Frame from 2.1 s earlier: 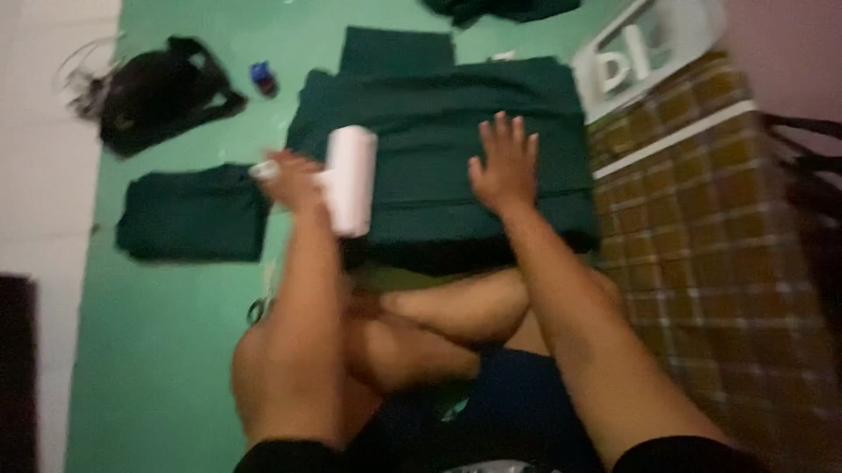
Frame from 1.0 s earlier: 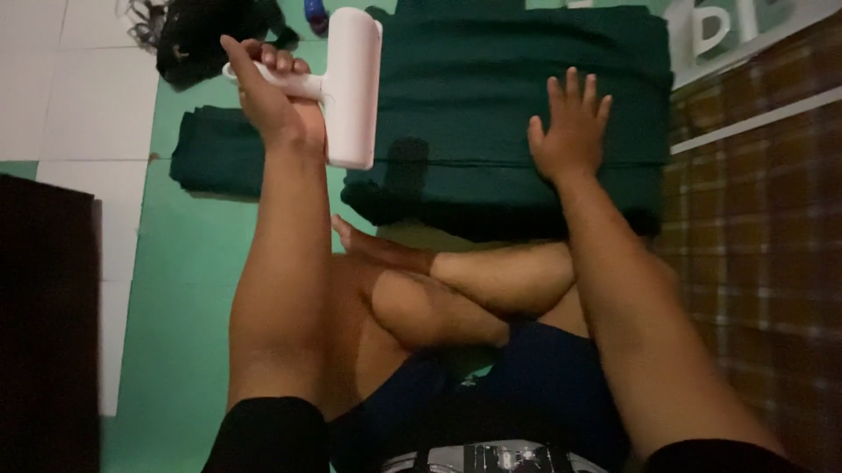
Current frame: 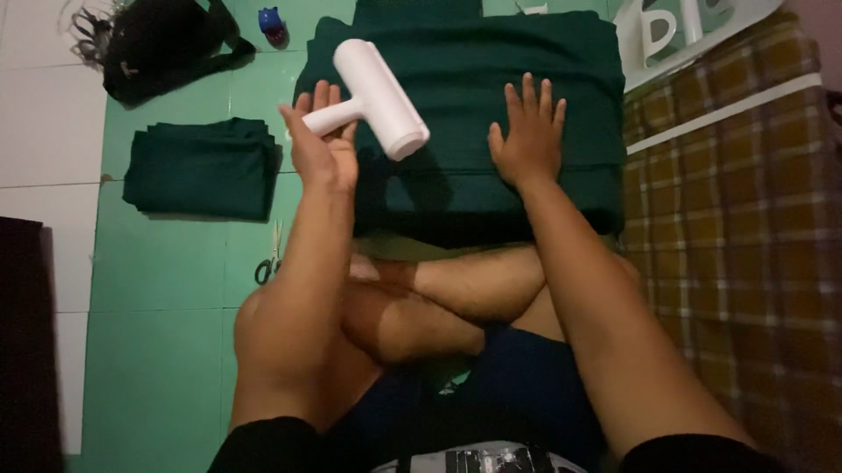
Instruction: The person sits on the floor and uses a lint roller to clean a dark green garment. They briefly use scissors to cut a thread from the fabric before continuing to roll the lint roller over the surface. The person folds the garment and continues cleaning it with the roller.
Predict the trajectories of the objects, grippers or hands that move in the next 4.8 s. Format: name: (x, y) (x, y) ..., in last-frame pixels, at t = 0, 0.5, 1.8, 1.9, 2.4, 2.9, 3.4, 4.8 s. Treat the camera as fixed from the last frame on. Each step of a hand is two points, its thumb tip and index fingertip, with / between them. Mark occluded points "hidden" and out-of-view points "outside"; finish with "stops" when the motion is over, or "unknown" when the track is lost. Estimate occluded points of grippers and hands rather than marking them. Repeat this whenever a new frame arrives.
white lint roller: (376, 101) (457, 293) (470, 318) stops
black-handled scissors: (274, 259) (274, 259) (274, 259) (274, 259) (274, 259) (274, 259) (274, 259) (259, 202)
left hand: (281, 110)/(302, 96) (473, 225)/(477, 242) (433, 129)/(414, 90) (417, 134)/(397, 95) (277, 173)/(286, 174) (294, 158)/(300, 165) (263, 205)/(264, 212) (248, 167)/(245, 164)

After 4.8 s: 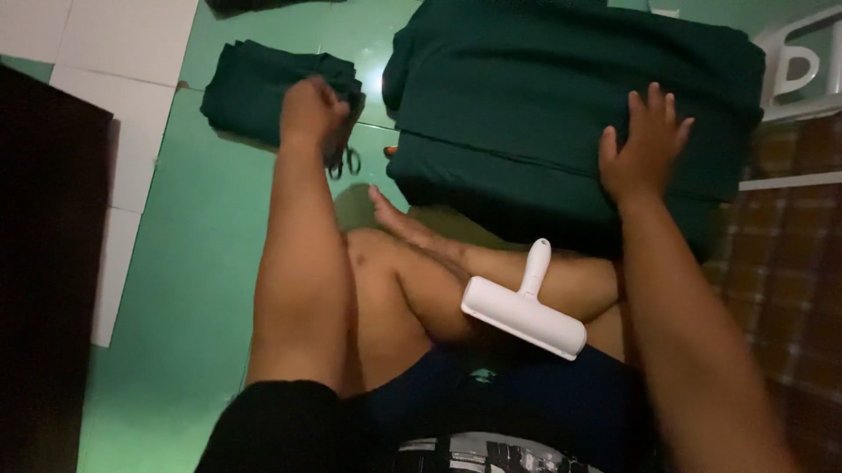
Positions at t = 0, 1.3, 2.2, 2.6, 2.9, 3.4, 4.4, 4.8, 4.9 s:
black-handled scissors: (345, 145) (407, 169) (386, 143) (384, 139) (380, 137) (436, 118) (469, 115) (435, 141) (412, 150)
left hand: (341, 106)/(338, 102) (396, 116)/(395, 122) (386, 111)/(384, 121) (384, 111)/(382, 121) (381, 112)/(381, 122) (373, 111)/(380, 104) (393, 106)/(387, 115) (393, 106)/(394, 111) (393, 106)/(394, 111)
right hand: (611, 129)/(632, 93) (413, 177)/(410, 183) (400, 143)/(394, 160) (399, 135)/(391, 153) (395, 132)/(388, 152) (452, 124)/(440, 133) (475, 122)/(466, 127) (448, 141)/(433, 158) (426, 149)/(415, 171)

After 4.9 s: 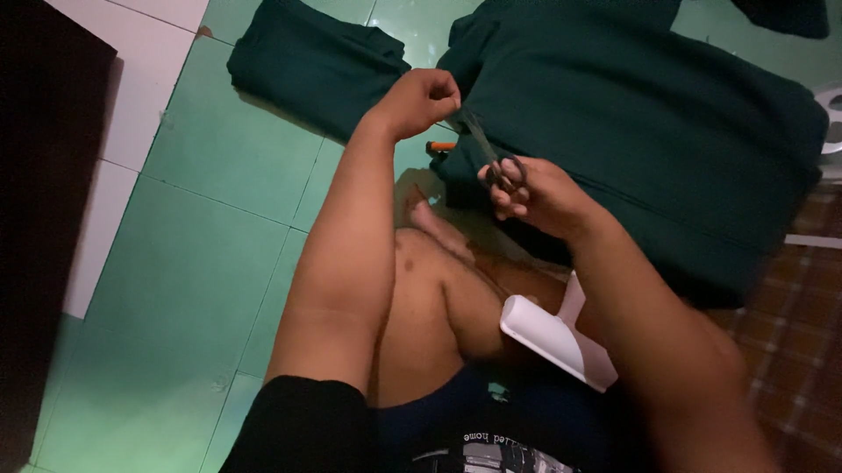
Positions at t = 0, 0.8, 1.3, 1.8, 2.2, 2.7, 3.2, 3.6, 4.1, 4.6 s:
black-handled scissors: (492, 158) (505, 143) (493, 158) (479, 147) (487, 158) (481, 153) (471, 137) (468, 135) (479, 136) (570, 179)
left hand: (458, 101)/(458, 107) (453, 98)/(453, 101) (457, 102)/(445, 113) (453, 100)/(448, 109) (455, 108)/(459, 110) (454, 101)/(442, 112) (453, 101)/(440, 112) (454, 101)/(437, 113) (408, 66)/(412, 94) (464, 110)/(457, 122)
right hand: (504, 159)/(480, 178) (514, 143)/(491, 158) (505, 159)/(481, 174) (491, 148)/(469, 163) (498, 161)/(477, 176) (491, 154)/(469, 172) (477, 139)/(459, 152) (476, 135)/(459, 151) (482, 138)/(465, 147) (568, 194)/(550, 196)

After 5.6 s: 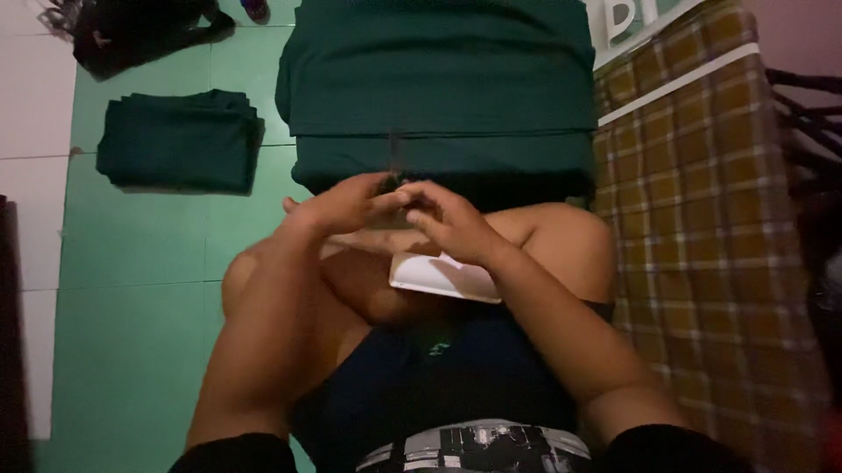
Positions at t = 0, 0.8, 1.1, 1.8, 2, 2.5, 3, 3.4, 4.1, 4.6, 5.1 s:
white lint roller: (446, 276) (446, 276) (446, 276) (448, 282) (448, 275) (485, 89) (490, 86) (591, 65) (546, 58) (371, 66) (384, 75)
black-handled scissors: (396, 173) (415, 182) (341, 150) (226, 210) stops
left hand: (407, 195)/(404, 186) (403, 182)/(403, 189) (355, 156)/(350, 146) (378, 162)/(368, 120) (385, 138)/(374, 102) (382, 90)/(361, 50) (380, 89)/(361, 49) (378, 90)/(362, 51) (389, 106)/(374, 68) (415, 76)/(424, 88) (356, 76)/(358, 83)
right hand: (410, 216)/(398, 194) (402, 180)/(407, 171) (417, 172)/(415, 140) (431, 238)/(435, 228) (444, 243)/(438, 260) (535, 56)/(530, 64) (544, 54)/(536, 62) (666, 56)/(649, 60) (621, 50)/(619, 51) (419, 124)/(415, 102) (482, 86)/(481, 68)

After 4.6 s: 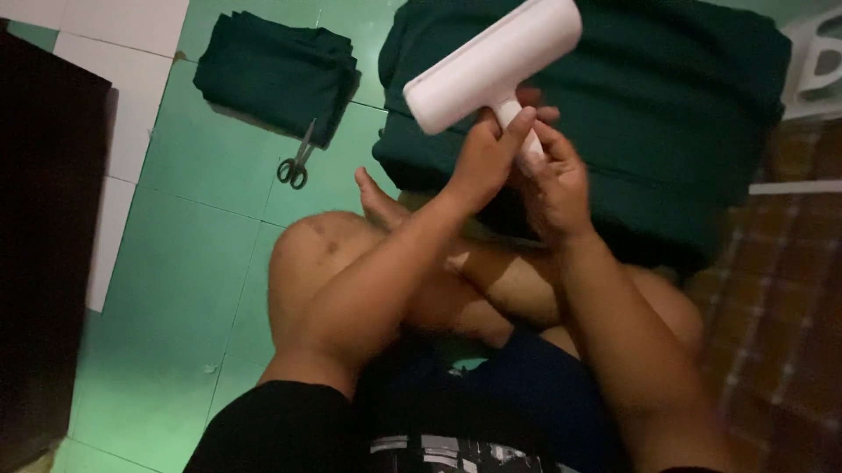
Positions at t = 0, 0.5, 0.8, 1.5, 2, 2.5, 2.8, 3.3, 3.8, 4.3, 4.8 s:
white lint roller: (495, 68) (507, 77) (490, 69) (424, 30) (298, 85) (289, 142) stops
dark green T-shirt: (579, 116) (579, 116) (579, 116) (579, 116) (579, 116) (579, 116) (579, 116) (577, 106) (560, 132) (564, 124) (563, 119)
left hand: (543, 98)/(547, 108) (473, 71)/(473, 77) (462, 33)/(465, 20) outside (270, 37)/(269, 28) (251, 118)/(197, 144) (359, 37)/outside (456, 54)/(464, 35) (406, 123)/(411, 114) (393, 136)/(390, 129) (382, 142)/(390, 132)
right hand: (527, 151)/(530, 122) (616, 120)/(623, 97) (615, 122)/(625, 93) (615, 121)/(623, 95) (682, 129)/(719, 100) (707, 140)/(755, 99) (690, 138)/(703, 87) (709, 127)/(729, 111) (714, 175)/(708, 178) (698, 202)/(711, 224) (674, 255)/(676, 236)

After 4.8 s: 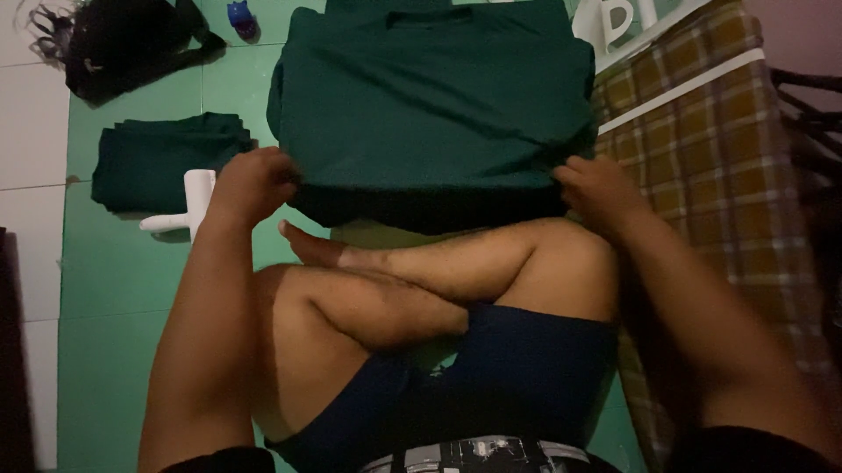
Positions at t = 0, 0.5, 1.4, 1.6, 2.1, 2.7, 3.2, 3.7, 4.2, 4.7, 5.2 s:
dark green T-shirt: (432, 116) (434, 118) (438, 116) (434, 117) (435, 107) (443, 86) (440, 138) (437, 148) (439, 147) (442, 155) (441, 144)
left hand: (290, 186)/(294, 176) (301, 198)/(308, 173) (279, 138)/(275, 140) (277, 147)/(277, 147) (295, 106)/(283, 84) (287, 76)/(281, 91) (304, 200)/(298, 187) (316, 214)/(300, 196) (364, 205)/(359, 174) (380, 168)/(367, 159) (414, 53)/(404, 34)
right hand: (567, 195)/(560, 178) (576, 196)/(555, 141) (608, 130)/(611, 134) (596, 158)/(604, 157) (578, 91)/(583, 67) (595, 73)/(598, 75) (575, 166)/(580, 174) (560, 203)/(578, 194) (550, 120)/(569, 99) (534, 133)/(549, 97) (486, 137)/(498, 99)

